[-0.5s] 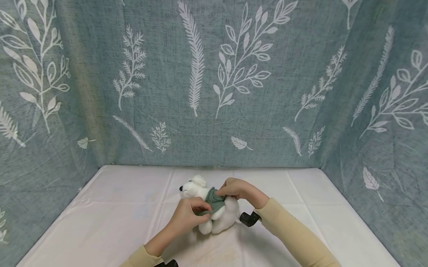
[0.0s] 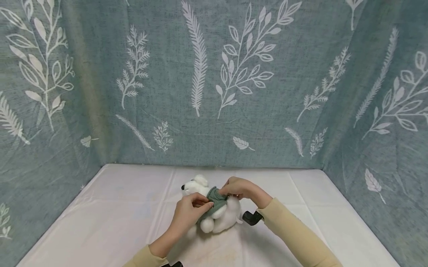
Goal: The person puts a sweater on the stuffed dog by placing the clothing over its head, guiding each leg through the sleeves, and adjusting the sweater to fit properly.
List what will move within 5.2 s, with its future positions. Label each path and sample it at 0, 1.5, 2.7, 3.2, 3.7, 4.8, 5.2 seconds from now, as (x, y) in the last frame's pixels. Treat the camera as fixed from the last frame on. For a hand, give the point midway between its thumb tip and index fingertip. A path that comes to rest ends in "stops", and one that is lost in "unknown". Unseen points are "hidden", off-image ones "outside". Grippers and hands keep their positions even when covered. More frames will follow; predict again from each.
small green sweater: (214, 202) (215, 202) (213, 199) (213, 201) (211, 201) (206, 196) (207, 195)
left hand: (204, 200) (201, 207) (206, 198) (202, 201) (198, 201) (197, 187) (204, 185)

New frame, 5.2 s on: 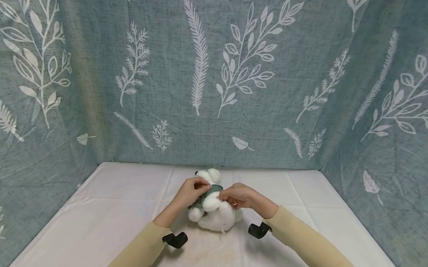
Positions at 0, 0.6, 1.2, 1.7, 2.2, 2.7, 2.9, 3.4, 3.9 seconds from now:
white stuffed dog: (215, 202) (214, 203) (213, 202) (214, 202) (216, 198) (227, 205) (232, 205) stops
small green sweater: (207, 195) (205, 192) (203, 193) (204, 192) (213, 187) (227, 192) (229, 194) stops
left hand: (203, 185) (195, 179) (190, 187) (187, 197) (195, 186) (212, 181) (217, 185) (203, 183) (212, 192)
right hand: (214, 197) (217, 195) (216, 195) (212, 184) (219, 182) (231, 196) (236, 195) (233, 182) (229, 193)

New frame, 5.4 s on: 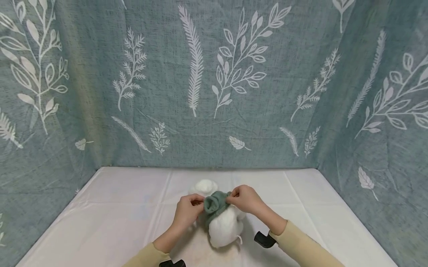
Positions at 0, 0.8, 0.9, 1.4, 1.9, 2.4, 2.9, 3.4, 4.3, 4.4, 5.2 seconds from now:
small green sweater: (216, 204) (217, 203) (217, 203) (217, 203) (217, 203) (215, 203) (221, 202) stops
left hand: (198, 200) (202, 194) (202, 194) (201, 193) (200, 193) (201, 196) (209, 199) stops
right hand: (220, 199) (225, 186) (224, 187) (231, 197) (235, 200) (216, 201) (226, 199) (227, 196) (227, 199) (228, 200) (216, 193)

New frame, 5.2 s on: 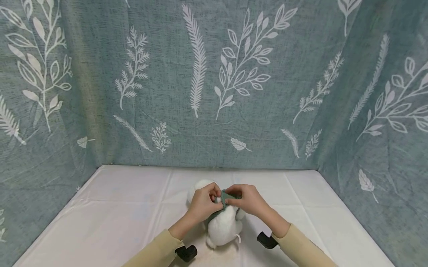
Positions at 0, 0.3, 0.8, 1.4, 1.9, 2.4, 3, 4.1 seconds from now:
small green sweater: (225, 202) (225, 202) (225, 202) (225, 202) (226, 203) (218, 209) (215, 211) (213, 208)
left hand: (212, 199) (213, 199) (212, 199) (210, 199) (215, 201) (214, 196) (211, 197) (198, 197)
right hand: (217, 193) (218, 199) (221, 201) (223, 204) (223, 202) (226, 210) (222, 210) (223, 200)

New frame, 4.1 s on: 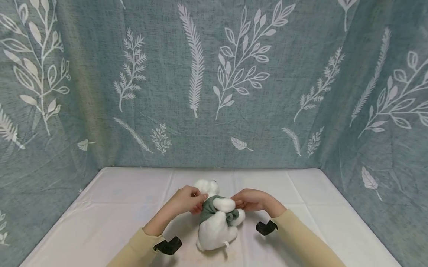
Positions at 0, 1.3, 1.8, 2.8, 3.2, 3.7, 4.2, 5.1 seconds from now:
white stuffed dog: (217, 214) (224, 191) (219, 200) (217, 200) (215, 196) stops
small green sweater: (214, 208) (224, 205) (220, 213) (220, 211) (215, 204) stops
left hand: (198, 198) (206, 191) (200, 199) (205, 174) (197, 166) (202, 164) (206, 167) (206, 168)
right hand: (224, 201) (224, 192) (224, 201) (219, 179) (227, 191) (226, 193) (224, 194) (221, 203)

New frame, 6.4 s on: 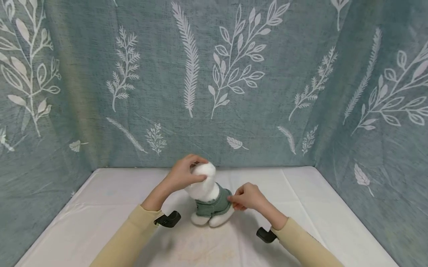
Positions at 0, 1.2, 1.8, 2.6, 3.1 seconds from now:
left hand: (200, 168) (201, 169) (200, 169) (190, 164) (183, 170)
right hand: (221, 198) (217, 189) (216, 190) (200, 186) (198, 183)

